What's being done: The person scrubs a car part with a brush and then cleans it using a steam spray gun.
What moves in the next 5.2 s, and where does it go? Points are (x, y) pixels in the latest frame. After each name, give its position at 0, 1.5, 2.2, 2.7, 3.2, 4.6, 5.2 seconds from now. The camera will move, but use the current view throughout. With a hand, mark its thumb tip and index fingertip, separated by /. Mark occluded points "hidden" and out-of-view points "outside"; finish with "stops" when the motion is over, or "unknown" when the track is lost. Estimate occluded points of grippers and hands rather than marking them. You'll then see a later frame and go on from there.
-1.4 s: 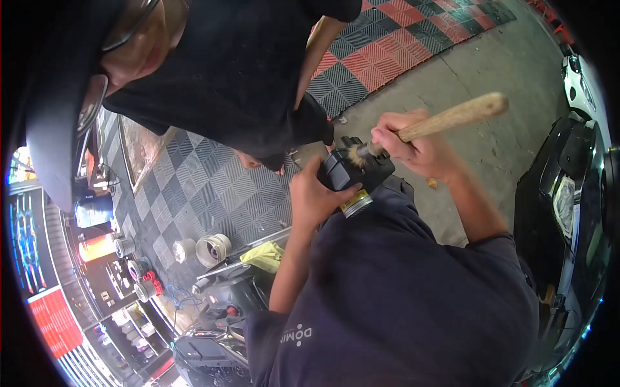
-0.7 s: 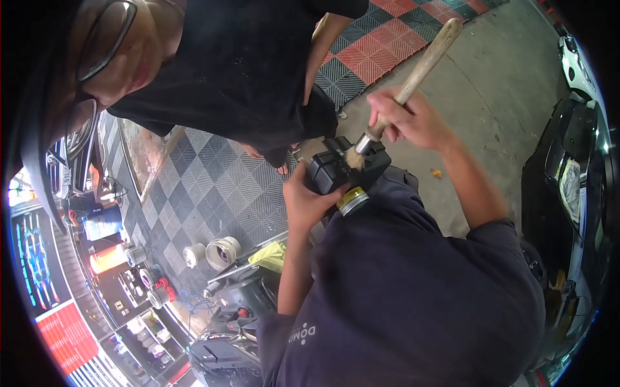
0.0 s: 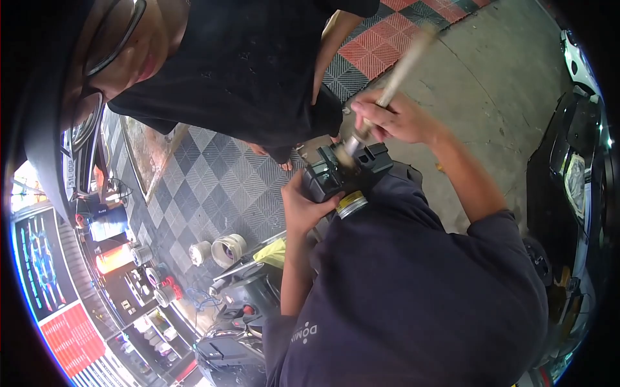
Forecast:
wooden-handled round brush: (384, 100) (394, 109) (393, 148) (386, 155) (376, 152) (329, 165) (282, 201)
black plastic car part with round yellow filter: (347, 176) (341, 179) (325, 180) (318, 185) (318, 195) (308, 219) (297, 241)
left hand: (340, 193)/(323, 174) (336, 187)/(319, 174) (319, 183)/(305, 177) (309, 191)/(296, 185) (310, 202)/(297, 196) (273, 241)/(282, 221) (271, 262)/(278, 240)
right hand: (355, 107)/(362, 128) (362, 121)/(375, 139) (360, 150)/(365, 152) (358, 150)/(360, 151) (342, 152)/(353, 156) (300, 178)/(309, 184) (262, 217)/(276, 223)

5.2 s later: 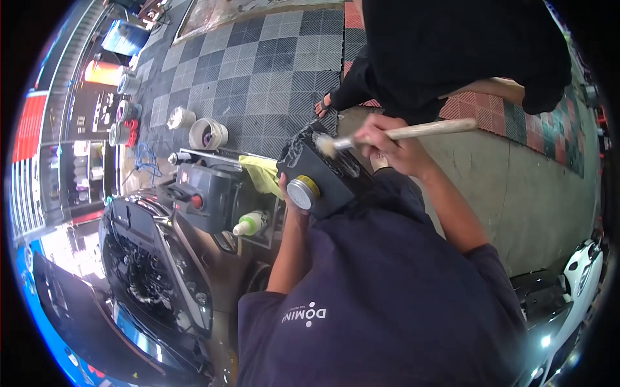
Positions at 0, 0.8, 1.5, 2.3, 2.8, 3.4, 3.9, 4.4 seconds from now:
wooden-handled round brush: (397, 134) (321, 192) (303, 186) (323, 166) (304, 221) (308, 216) stops
black plastic car part with round yellow filter: (320, 174) (296, 204) (294, 201) (261, 182) (271, 175) (265, 180) (259, 185) (259, 186)
left hand: (280, 173)/(302, 159) (257, 205)/(279, 191) (259, 212)/(277, 205) (238, 195)/(254, 175) (238, 193)/(255, 172) (234, 197)/(251, 176) (230, 203)/(245, 182) (228, 206)/(245, 184)
right hand: (368, 128)/(364, 144) (291, 190)/(297, 197) (277, 192)/(285, 198) (281, 178)/(273, 169) (274, 212)/(273, 190) (283, 206)/(275, 197) (283, 211)/(274, 202) (275, 214)/(270, 204)

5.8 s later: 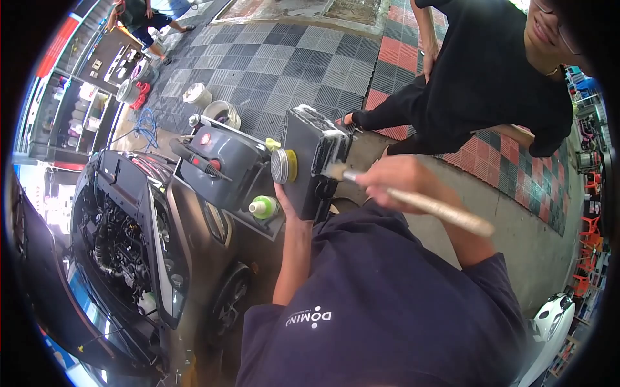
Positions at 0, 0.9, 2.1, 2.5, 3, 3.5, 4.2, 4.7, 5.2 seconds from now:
wooden-handled round brush: (407, 197) (438, 189) (423, 187) (427, 168) (273, 238) (132, 367) (425, 135) (400, 158) (390, 138)
black plastic car part with round yellow filter: (314, 163) (318, 169) (326, 187) (329, 199) (327, 215) (307, 176) (310, 164) (314, 167) (318, 164)
left hand: (278, 172)/(297, 156) (300, 179)/(309, 173) (291, 180)/(321, 172) (291, 182)/(326, 181) (309, 104)/(349, 107) (80, 36)/(217, 18) (275, 181)/(289, 162) (277, 179)/(290, 164) (283, 173)/(295, 166)
right hand: (372, 191)/(364, 183) (390, 200)/(392, 187) (367, 219)/(372, 215) (370, 185)/(374, 185) (329, 172)/(338, 159) (171, 214)/(193, 218) (364, 131)/(370, 138) (351, 160)/(360, 164) (353, 150)/(368, 155)

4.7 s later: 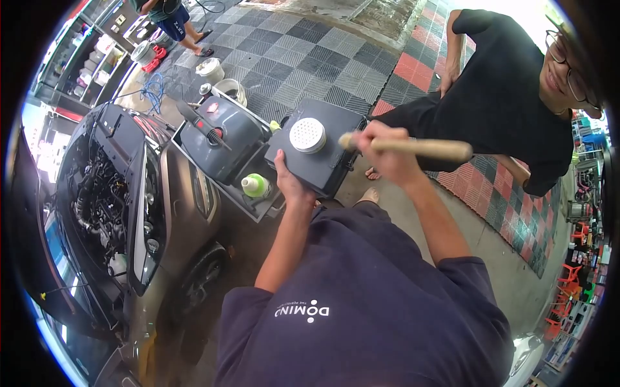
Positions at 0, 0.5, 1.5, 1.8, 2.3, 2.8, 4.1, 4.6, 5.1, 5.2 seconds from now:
wooden-handled round brush: (403, 146) (396, 128) (357, 152) (354, 155) (374, 151) (393, 170) (388, 173) (402, 161) (397, 158) (388, 173)
black plastic car part with round yellow filter: (316, 147) (319, 146) (320, 148) (318, 148) (318, 143) (315, 141) (321, 135) stops
left hand: (277, 150)/(292, 141) (284, 147)/(296, 145) (289, 143)/(294, 145) (289, 146)/(295, 147) (285, 142)/(294, 143) (279, 145)/(295, 136) (283, 145)/(304, 134) (285, 138)/(307, 132) stops
right hand: (357, 140)/(364, 146) (359, 133)/(372, 141) (348, 146)/(366, 151) (342, 157)/(362, 160) (338, 157)/(358, 161) (353, 152)/(355, 155) (351, 158)/(356, 156) (362, 142)/(366, 139) (358, 136)/(360, 134) (347, 152)/(349, 151)

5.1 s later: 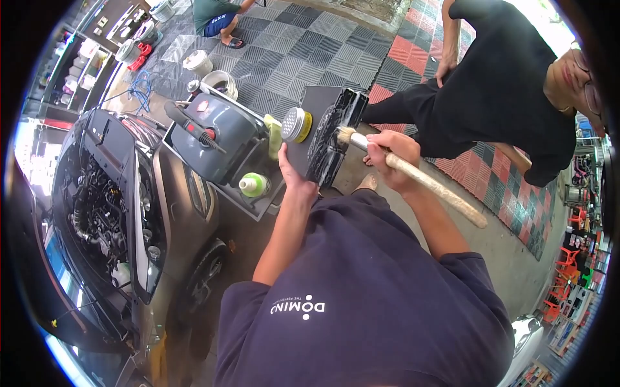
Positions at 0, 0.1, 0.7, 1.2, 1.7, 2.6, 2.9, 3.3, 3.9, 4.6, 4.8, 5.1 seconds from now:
wooden-handled round brush: (409, 169) (399, 187) (410, 170) (406, 180) (411, 187) (398, 166) (390, 177) (409, 151) (395, 201) (385, 215) (387, 209) (388, 183)
black plastic car part with round yellow filter: (325, 134) (323, 134) (323, 137) (306, 136) (315, 139) (326, 157) (329, 166) (336, 164) (335, 162) (311, 160) (310, 156) (311, 153)
left hand: (283, 143)/(306, 134) (282, 143)/(305, 133) (284, 145)/(308, 134) (300, 146)/(311, 148) (298, 153)/(318, 147) (296, 143)/(316, 144) (298, 144)/(318, 150) (315, 147)/(325, 165) (304, 149)/(333, 145) (279, 146)/(297, 137) (277, 143)/(294, 132) (279, 142)/(292, 133)
right hand: (366, 145)/(369, 143) (355, 164)/(357, 163) (369, 151)/(372, 149) (367, 166)/(364, 156) (364, 171)/(364, 167) (347, 168)/(350, 164) (342, 168)/(346, 166) (354, 137)/(359, 140) (352, 174)/(357, 175) (345, 199)/(353, 200) (346, 196)/(356, 196) (340, 174)/(354, 177)

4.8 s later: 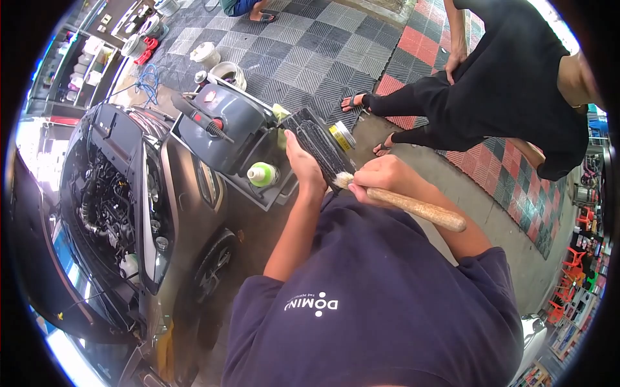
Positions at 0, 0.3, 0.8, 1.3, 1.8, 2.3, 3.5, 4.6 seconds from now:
wooden-handled round brush: (397, 200) (398, 174) (405, 192) (419, 127) (425, 83) (440, 130) (436, 173) (424, 179)
black plastic car part with round yellow filter: (319, 145) (320, 142) (322, 145) (348, 142) (352, 139) (355, 143) (350, 140) (336, 137)
left hand: (284, 132)/(303, 121) (287, 131)/(300, 122) (283, 132)/(299, 123) (326, 132)/(341, 142) (341, 141)/(345, 150) (337, 140)/(347, 154) (333, 135)/(346, 139) (294, 132)/(307, 121)
right hand: (355, 186)/(365, 186) (348, 163)/(363, 166) (362, 178)/(368, 179) (365, 104)/(370, 107) (362, 93)/(375, 99) (380, 115)/(389, 121) (390, 139)/(395, 144) (383, 153)/(378, 160)

